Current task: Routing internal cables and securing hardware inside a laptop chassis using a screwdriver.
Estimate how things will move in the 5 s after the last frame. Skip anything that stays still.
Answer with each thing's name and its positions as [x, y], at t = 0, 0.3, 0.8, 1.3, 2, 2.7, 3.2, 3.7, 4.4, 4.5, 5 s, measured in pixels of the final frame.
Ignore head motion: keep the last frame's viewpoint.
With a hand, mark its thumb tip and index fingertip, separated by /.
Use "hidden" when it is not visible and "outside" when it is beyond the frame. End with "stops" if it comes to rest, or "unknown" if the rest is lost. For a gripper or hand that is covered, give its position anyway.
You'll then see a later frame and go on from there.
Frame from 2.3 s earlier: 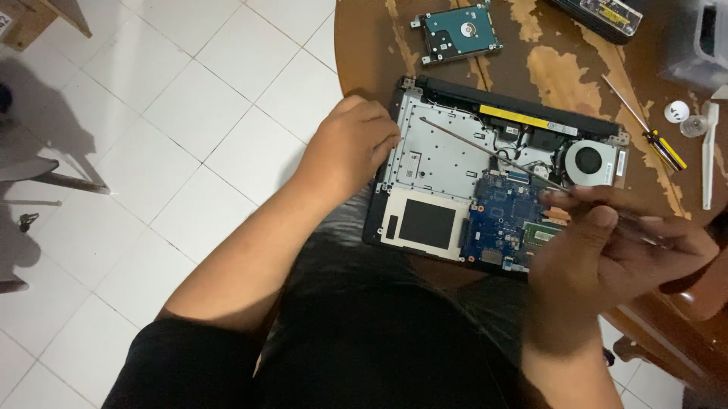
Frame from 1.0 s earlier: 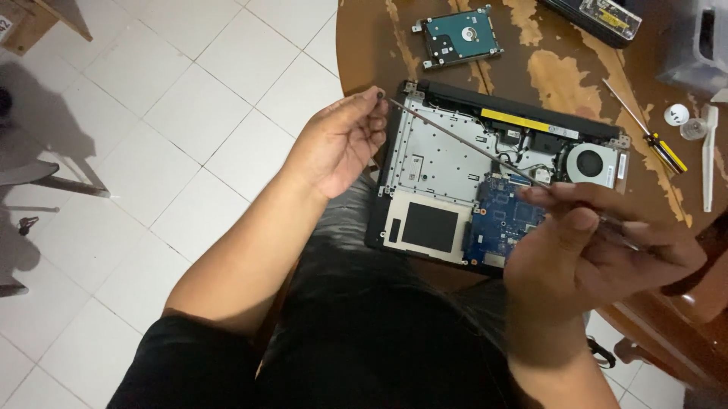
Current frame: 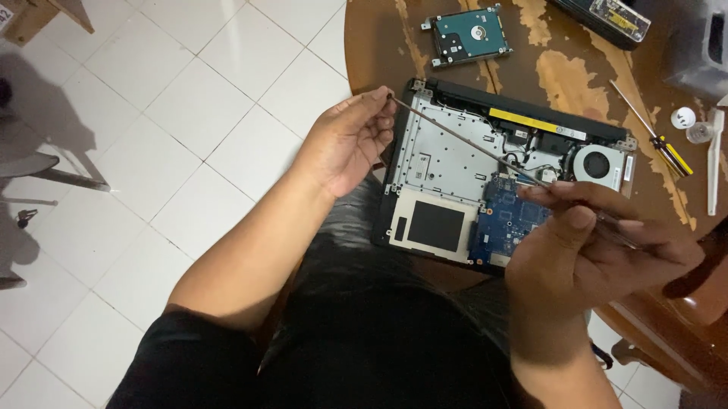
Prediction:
long thin screwdriver: [529, 177] [528, 178] [536, 177] [543, 183] [538, 181] [541, 187] [551, 169] [566, 172] [540, 126] stops
left hand: [382, 96]/[386, 94] [382, 96]/[386, 96] [385, 98]/[394, 96] [389, 102]/[393, 98] [387, 105]/[393, 99] [393, 107]/[396, 103] [404, 104]/[407, 112] [402, 103]/[400, 110] [408, 105]/[399, 103] stops
right hand: [583, 202]/[625, 230] [585, 204]/[625, 229] [596, 204]/[635, 223] [603, 208]/[646, 228] [594, 204]/[638, 228] [591, 207]/[629, 234] [608, 188]/[641, 207] [622, 188]/[661, 208] [590, 123]/[623, 132] stops

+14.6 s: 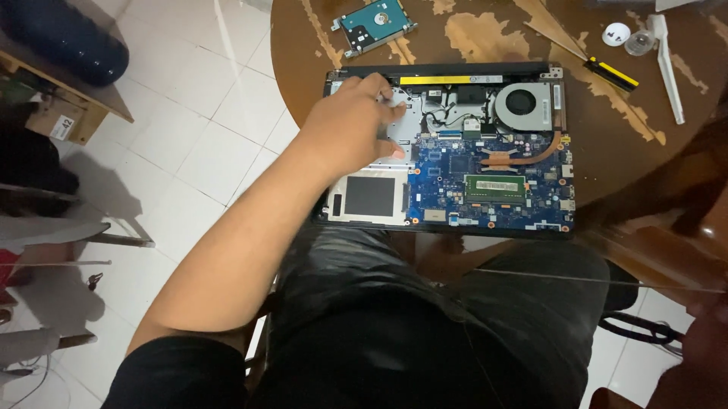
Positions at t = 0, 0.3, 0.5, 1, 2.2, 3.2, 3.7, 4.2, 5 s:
long thin screwdriver: hidden [612, 287] [611, 292] [612, 291] [619, 284] [626, 270] stops
left hand: [399, 155]/[401, 109] [398, 149]/[407, 102] [400, 142]/[404, 116] [400, 145]/[404, 116] [386, 177]/[388, 109] [373, 151]/[369, 98] [386, 125]/[378, 90] [389, 114]/[394, 90] [394, 243]/[398, 173]

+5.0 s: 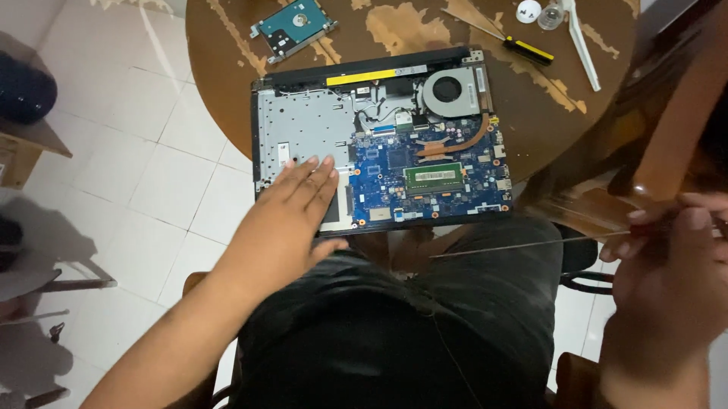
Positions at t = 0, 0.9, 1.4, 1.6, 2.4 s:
long thin screwdriver: [569, 240] [589, 197] stops
left hand: [346, 246]/[338, 175] [323, 237]/[334, 165] [340, 239]/[343, 155] [344, 241]/[335, 149] [328, 150]/[332, 121]
right hand: [693, 212]/[684, 205] [679, 166]/[663, 162] [683, 152]/[659, 162] [692, 148]/[665, 167] [703, 147]/[675, 150]

